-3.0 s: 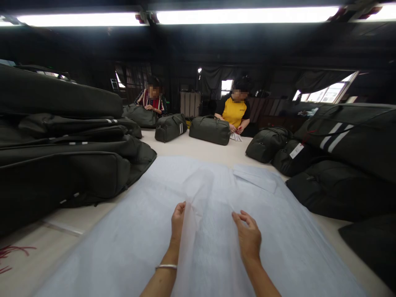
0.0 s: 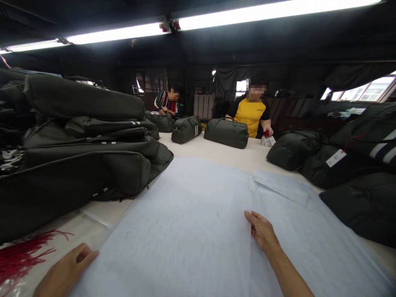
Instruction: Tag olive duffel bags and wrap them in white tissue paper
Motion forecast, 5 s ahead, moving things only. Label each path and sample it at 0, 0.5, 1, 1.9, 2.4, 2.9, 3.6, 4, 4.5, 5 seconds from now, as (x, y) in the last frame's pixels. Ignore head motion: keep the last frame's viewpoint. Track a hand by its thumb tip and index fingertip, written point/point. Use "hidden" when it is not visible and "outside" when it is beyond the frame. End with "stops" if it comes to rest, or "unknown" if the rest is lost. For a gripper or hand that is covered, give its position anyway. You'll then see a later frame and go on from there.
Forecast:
white tissue paper sheet: (207, 227) (206, 230) (209, 230) (218, 229) stops
right hand: (244, 210)/(247, 212) (238, 219)/(239, 222) (237, 223)/(238, 223) (237, 241)/(242, 225) (238, 239)/(244, 226) (235, 240)/(243, 226) (241, 260)/(247, 243) (234, 240)/(241, 227) (234, 239)/(241, 226) unknown

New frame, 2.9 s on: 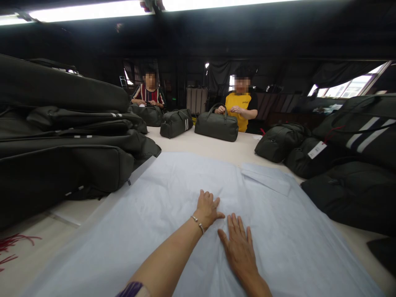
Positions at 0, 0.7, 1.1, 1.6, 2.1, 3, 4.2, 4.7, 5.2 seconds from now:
left hand: (228, 215)/(219, 199) (224, 253)/(220, 221) (224, 250)/(218, 219) (221, 245)/(220, 222) (201, 220)/(203, 207) (208, 225)/(210, 211) (221, 239)/(222, 221) (207, 220)/(209, 208) (224, 232)/(225, 217)
right hand: (219, 232)/(228, 217) (223, 252)/(231, 234) (218, 232)/(226, 219) (218, 231)/(226, 218) unknown

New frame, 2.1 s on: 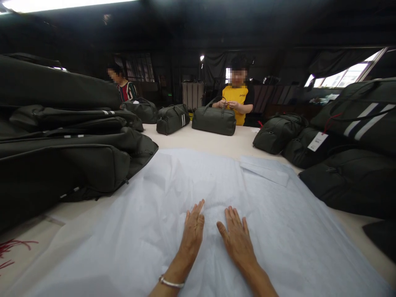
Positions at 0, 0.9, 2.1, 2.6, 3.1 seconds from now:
left hand: (200, 215)/(202, 202) (208, 220)/(210, 205) (221, 232)/(222, 215) (207, 214)/(209, 202) (224, 226)/(225, 211)

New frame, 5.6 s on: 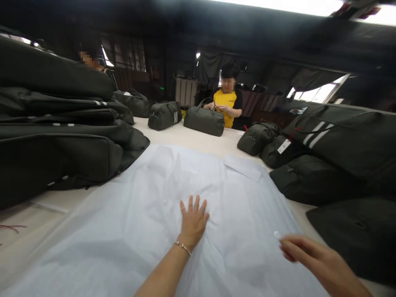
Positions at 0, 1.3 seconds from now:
white tissue paper sheet: (189, 219) (184, 206)
right hand: (261, 223)/(264, 230) (204, 166)/(209, 159)

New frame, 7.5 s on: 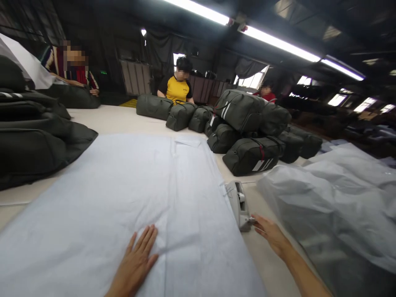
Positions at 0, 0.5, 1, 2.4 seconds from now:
left hand: (155, 253)/(158, 232) (156, 253)/(158, 231) (156, 255)/(158, 231) (140, 252)/(143, 230)
right hand: (256, 214)/(253, 217) (256, 224)/(257, 225) unknown

